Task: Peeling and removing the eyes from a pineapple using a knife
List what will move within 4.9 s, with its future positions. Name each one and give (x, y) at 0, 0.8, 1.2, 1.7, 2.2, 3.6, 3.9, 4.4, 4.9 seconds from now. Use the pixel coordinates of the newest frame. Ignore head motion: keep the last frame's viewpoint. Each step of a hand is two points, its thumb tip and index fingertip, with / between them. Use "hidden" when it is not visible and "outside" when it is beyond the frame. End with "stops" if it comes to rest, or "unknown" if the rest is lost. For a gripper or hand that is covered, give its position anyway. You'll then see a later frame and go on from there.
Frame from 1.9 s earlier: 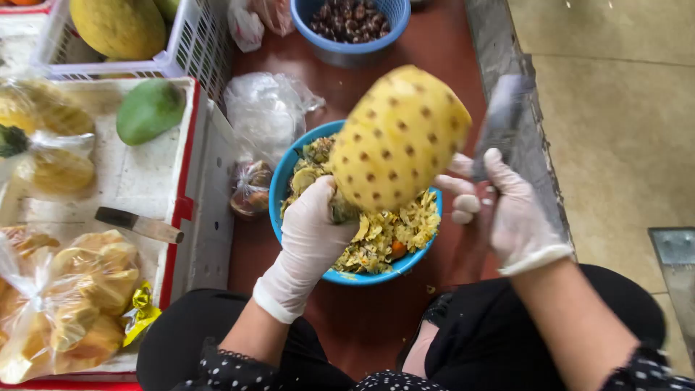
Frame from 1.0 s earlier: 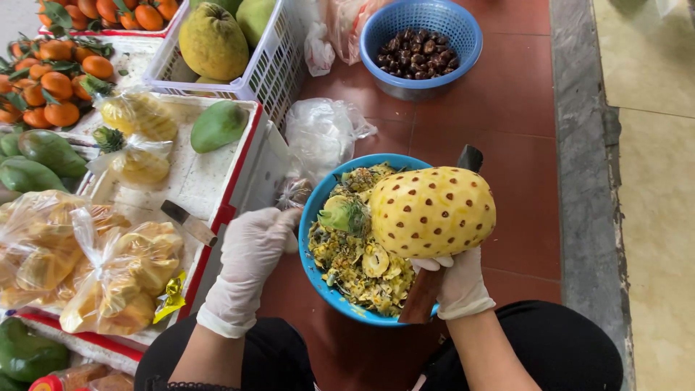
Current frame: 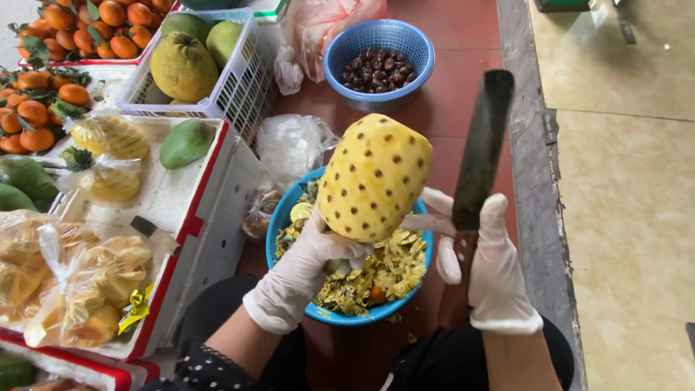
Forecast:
peeled yellow pineapple: (374, 177) (328, 172) (320, 176) (318, 178) (309, 174) (318, 185) (318, 187) (317, 189) (311, 178)
long dark knife with wooden handle: (472, 201) (338, 237) (333, 241) (333, 243) (321, 233) (326, 235) (325, 234) (320, 229) (344, 250)
left hand: (358, 254)/(359, 204) (318, 217)/(330, 212) (309, 224)/(322, 217) (307, 225)/(321, 219) (299, 226)/(306, 226) (304, 228)/(321, 228) (303, 230)/(322, 230) (305, 234)/(310, 242) (299, 229)/(304, 206)
right hand: (501, 200)/(420, 193) (334, 255)/(350, 269) (331, 259)/(343, 270) (328, 259)/(344, 272) (315, 248)/(330, 258) (329, 242)/(305, 278) (326, 242)/(307, 278) (319, 233)/(307, 274) (336, 258)/(336, 279)

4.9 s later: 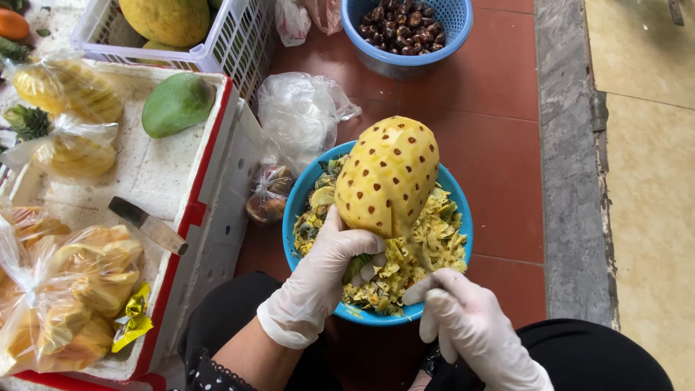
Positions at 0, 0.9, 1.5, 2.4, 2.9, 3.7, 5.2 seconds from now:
peeled yellow pineapple: (388, 176) (399, 178) (401, 177) (402, 183) (403, 186) (402, 184) (370, 167)
long dark knife with wooden handle: (428, 269) (411, 263) (409, 254) (432, 263) (425, 256) (420, 225) (375, 238)
left hand: (380, 246)/(369, 209) (380, 255)/(367, 198) (385, 252)/(336, 163) (375, 255)/(372, 204) (373, 256)/(369, 187) (382, 243)/(344, 162) (363, 231)/(324, 167)
right hand: (428, 285)/(411, 301) (413, 292)/(424, 308) (407, 278)/(395, 294) (451, 280)/(388, 313) (438, 271)/(386, 304) (433, 230)/(385, 270) (372, 261)/(364, 274)

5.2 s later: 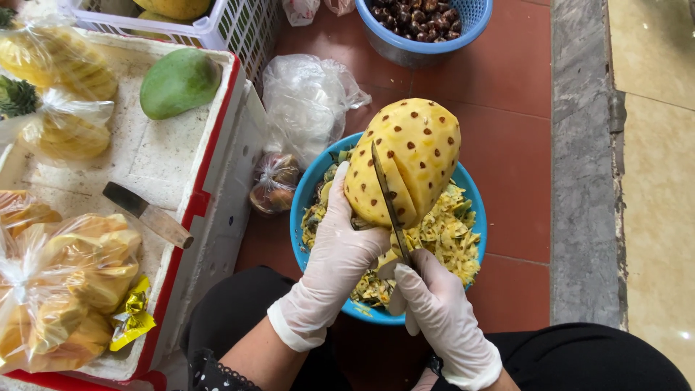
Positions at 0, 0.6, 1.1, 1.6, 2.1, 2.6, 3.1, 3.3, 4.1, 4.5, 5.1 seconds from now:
peeled yellow pineapple: (402, 163) (404, 174) (402, 173) (405, 178) (401, 158) (411, 157) (413, 157) (421, 162) (409, 155) (421, 163) (419, 165)
long dark knife with wooden handle: (401, 239) (426, 263) (424, 264) (417, 251) (435, 254) (422, 256) (420, 250) (416, 230) (449, 257) (449, 255) (443, 255)
left hand: (393, 233)/(347, 160) (382, 239)/(376, 187) (380, 238)/(374, 187) (380, 244)/(377, 177) (383, 231)/(330, 141) (382, 226)/(331, 140) (381, 217)/(330, 138) (386, 222)/(336, 142) (370, 226)/(337, 133) (377, 237)/(347, 135) (374, 235)/(344, 140)
right hand: (399, 264)/(385, 276) (444, 277)/(390, 308) (438, 274)/(388, 309) (432, 263)/(385, 299) (444, 275)/(411, 290) (427, 290)/(424, 298) (420, 282)/(415, 286) (417, 263)/(407, 273) (461, 284)/(404, 305) (471, 269)/(397, 307) (465, 269)/(395, 307)

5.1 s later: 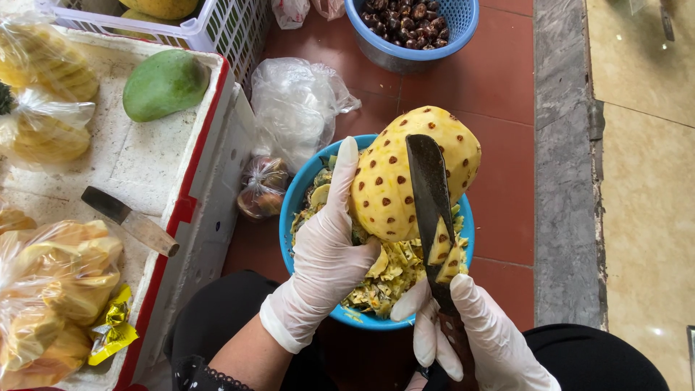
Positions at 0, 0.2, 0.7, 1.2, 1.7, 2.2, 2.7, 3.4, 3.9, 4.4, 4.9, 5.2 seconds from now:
peeled yellow pineapple: (415, 173) (414, 173) (419, 178) (419, 178) (387, 158) (379, 161) (379, 156) (389, 165) (390, 169) (400, 178) (383, 162) (383, 163)
long dark knife with wooden handle: (439, 262) (440, 263) (436, 250) (435, 228) (390, 253) (387, 246) (382, 226) (407, 251) (400, 248) (409, 234) (389, 250) (389, 251)
left hand: (371, 242)/(341, 148) (369, 243)/(343, 150) (380, 237)/(347, 150) (377, 235)/(355, 152) (384, 211)/(323, 146) (378, 217)/(320, 148) (376, 219)/(312, 149) (365, 229)/(327, 145) (365, 235)/(328, 151) (380, 241)/(341, 155) (363, 227)/(318, 153) (360, 230)/(320, 155)
right hand: (461, 275)/(391, 314) (461, 276)/(418, 331) (456, 265)/(396, 306) (453, 229)/(394, 278) (391, 281)/(395, 296) (385, 274)/(392, 293) (380, 253)/(373, 272) (423, 258)/(375, 296) (415, 255)/(371, 292) (422, 242)/(374, 279) (393, 286)/(401, 303) (389, 282)/(404, 309)

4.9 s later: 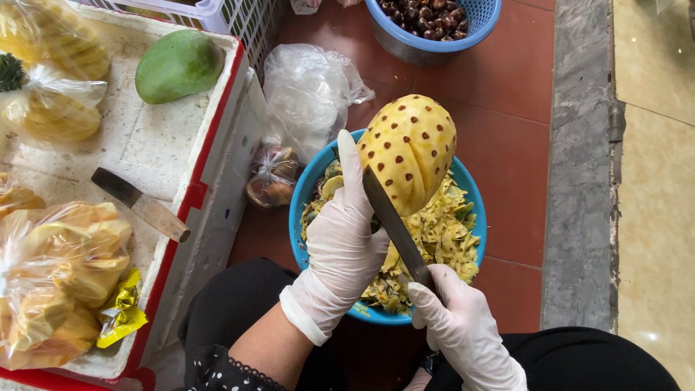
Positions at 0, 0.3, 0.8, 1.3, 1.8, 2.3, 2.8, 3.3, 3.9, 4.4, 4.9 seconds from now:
peeled yellow pineapple: (407, 154) (406, 156) (401, 155) (408, 160) (410, 162) (415, 169) (422, 176) (425, 162) (428, 168) (443, 180) (438, 179)
long dark knife with wooden handle: (406, 245) (406, 246) (403, 245) (398, 223) (425, 255) (422, 250) (438, 233) (430, 248) (430, 243) (434, 219) (458, 257)
left hand: (382, 221)/(340, 142) (377, 223)/(342, 144) (372, 220)/(345, 145) (390, 211)/(360, 149) (377, 226)/(362, 143) (377, 228)/(369, 148) (376, 217)/(388, 156) (376, 232)/(372, 147) (381, 228)/(381, 151) (400, 223)/(403, 159) (385, 238)/(387, 152)
right hand: (410, 283)/(415, 299) (406, 278)/(419, 306) (399, 277)/(411, 300) (392, 245)/(392, 259) (442, 253)/(388, 297) (440, 248)/(390, 294) (451, 240)/(394, 279) (428, 279)/(421, 298) (429, 266)/(415, 290) (431, 236)/(412, 251) (482, 254)/(416, 298)

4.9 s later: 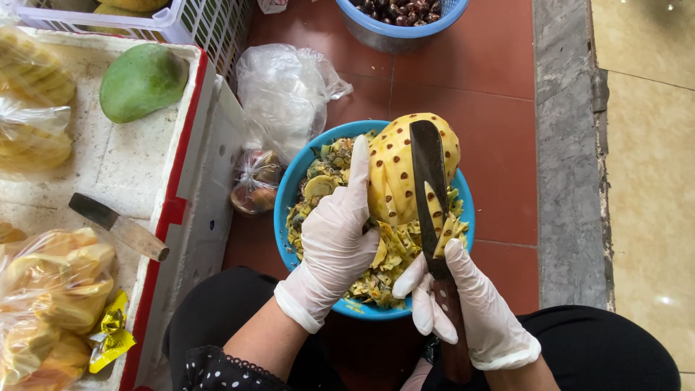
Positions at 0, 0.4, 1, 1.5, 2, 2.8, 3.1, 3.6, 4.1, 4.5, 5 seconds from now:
peeled yellow pineapple: (412, 168) (412, 170) (413, 174) (402, 172) (359, 148) (357, 149) (367, 152) (381, 155) (408, 196) (422, 229) (401, 211)
long dark knife with wooden handle: (437, 245) (433, 248) (433, 237) (439, 223) (420, 287) (452, 257) (461, 284) (552, 281) (467, 235) (423, 247) (453, 220)
left hand: (366, 232)/(357, 145) (367, 235)/(361, 148) (370, 226)/(372, 154) (362, 216)/(379, 154) (333, 213)/(313, 133) (337, 215)/(287, 135) (347, 218)/(296, 137) (353, 228)/(304, 138) (362, 268)/(311, 164) (367, 302)/(328, 175) (392, 288)/(315, 174)
right hand: (458, 241)/(399, 290) (455, 243)/(399, 290) (448, 226)/(399, 279) (457, 211)/(399, 259) (431, 294)/(394, 339) (455, 278)/(464, 254) (465, 307)/(470, 276) (546, 323)/(559, 283) (467, 218)/(445, 242) (446, 197)/(376, 196) (497, 201)/(404, 213)

